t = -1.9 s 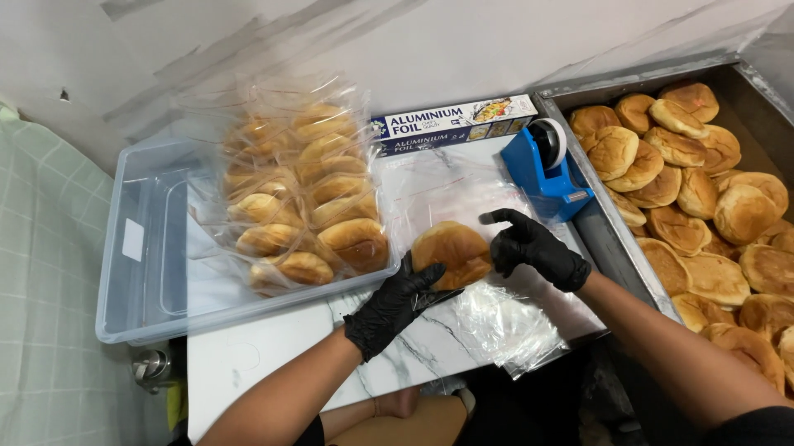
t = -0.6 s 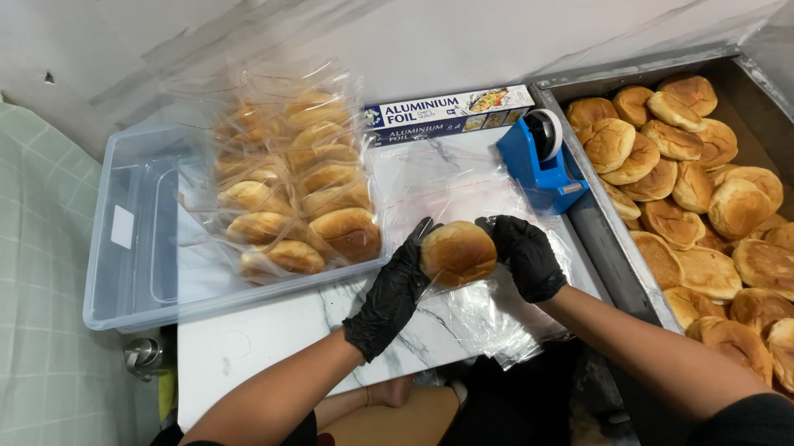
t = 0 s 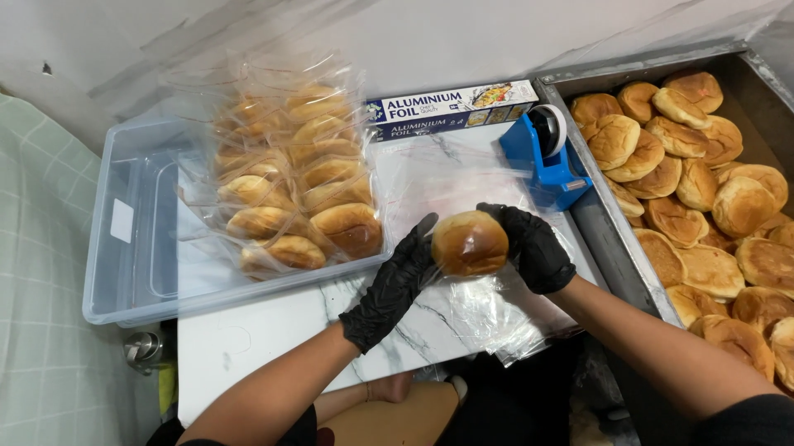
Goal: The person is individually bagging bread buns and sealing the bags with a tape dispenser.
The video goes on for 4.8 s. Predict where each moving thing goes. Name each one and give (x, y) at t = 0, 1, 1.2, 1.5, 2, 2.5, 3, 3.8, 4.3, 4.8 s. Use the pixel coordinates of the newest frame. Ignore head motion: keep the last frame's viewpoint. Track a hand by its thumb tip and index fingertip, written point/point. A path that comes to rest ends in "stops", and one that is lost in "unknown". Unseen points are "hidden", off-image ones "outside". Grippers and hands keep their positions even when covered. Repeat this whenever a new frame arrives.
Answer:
bread bun in clear plastic bag: (470, 244) (479, 241) (478, 245) (466, 266) stops
left hand: (434, 250)/(432, 217) (436, 255)/(432, 262) (434, 252)/(434, 252) (438, 249)/(446, 234) (410, 237)/(425, 228) (428, 244)/(425, 230) (429, 239)/(438, 225) (435, 239)/(441, 225) (436, 246)/(439, 215) (426, 242)/(435, 218)
right hand: (490, 211)/(485, 208) (497, 207)/(491, 205) (495, 210)/(489, 208) (488, 218)/(481, 216) (484, 214)/(477, 213) (484, 216)/(476, 215) (482, 217)/(475, 215) (486, 221)/(477, 220) stops

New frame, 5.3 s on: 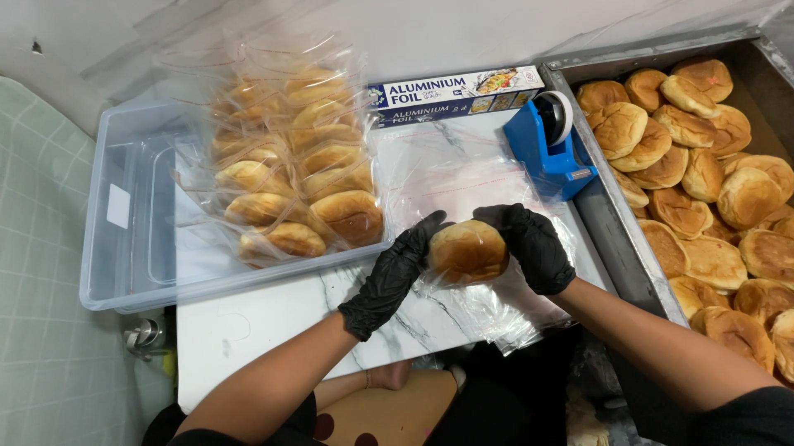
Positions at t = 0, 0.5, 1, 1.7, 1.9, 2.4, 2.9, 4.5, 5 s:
bread bun in clear plastic bag: (468, 251) (468, 256) (468, 257) (475, 254) (475, 251) (468, 241) (466, 240) (468, 232) (464, 229)
left hand: (426, 225)/(438, 213) (426, 249)/(448, 229) (439, 246)/(446, 229) (439, 240)/(443, 206) (469, 281)/(462, 227) (466, 257)/(461, 227) (454, 251)/(463, 227) unknown
right hand: (488, 212)/(478, 211) (487, 208)/(476, 208) (485, 207)/(474, 207) (490, 212)/(489, 216) (495, 222)/(491, 224) (511, 235)/(498, 228) (473, 225)/(451, 212) (466, 218)/(456, 212) (467, 218)/(459, 207)

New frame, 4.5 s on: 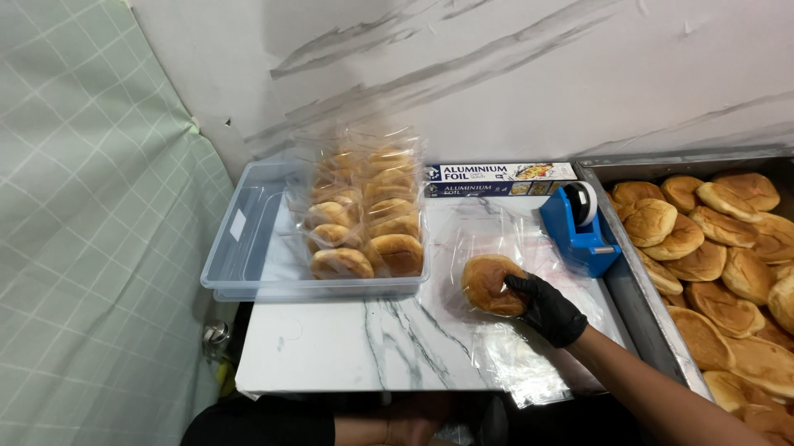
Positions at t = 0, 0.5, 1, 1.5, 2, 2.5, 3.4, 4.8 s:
bread bun in clear plastic bag: (495, 285) (493, 283) (494, 283) (509, 277) (497, 299) (522, 291) (464, 310) (472, 321)
right hand: (494, 272)/(487, 269) (495, 273)/(490, 266) (494, 273)/(489, 265) (512, 270)/(512, 255) (494, 296)/(500, 273) (519, 284)/(534, 273) (482, 407)/(462, 356) (523, 317)/(526, 325)

